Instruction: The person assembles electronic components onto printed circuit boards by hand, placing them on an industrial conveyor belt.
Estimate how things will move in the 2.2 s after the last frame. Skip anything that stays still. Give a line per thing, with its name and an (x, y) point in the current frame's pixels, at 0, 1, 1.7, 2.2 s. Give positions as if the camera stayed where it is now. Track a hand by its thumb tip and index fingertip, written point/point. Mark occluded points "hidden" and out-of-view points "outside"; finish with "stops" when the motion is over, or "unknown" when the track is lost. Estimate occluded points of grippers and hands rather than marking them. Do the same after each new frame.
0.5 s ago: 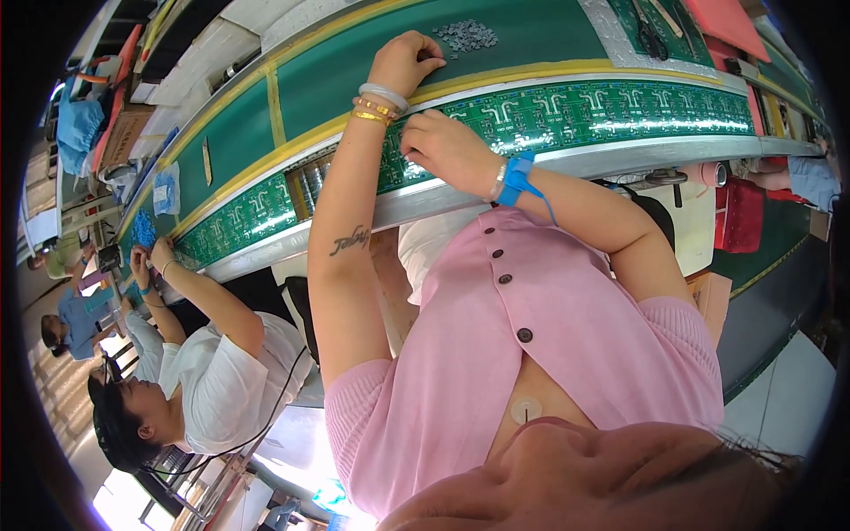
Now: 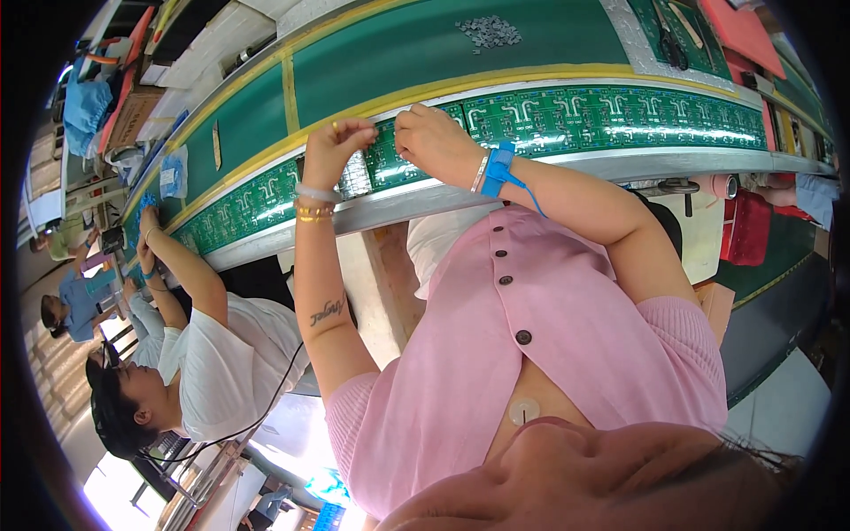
small gray electronic component: (376, 129) (395, 140) hidden hidden
small gray electronic component: hidden (470, 62) (441, 153) (439, 181)
left hand: (372, 131)/(374, 127) (393, 142)/(389, 138) (422, 96)/(416, 91) (468, 42)/(464, 36)
right hand: (406, 154)/(408, 154) (474, 60)/(476, 58) (455, 157)/(450, 152) (447, 183)/(447, 179)

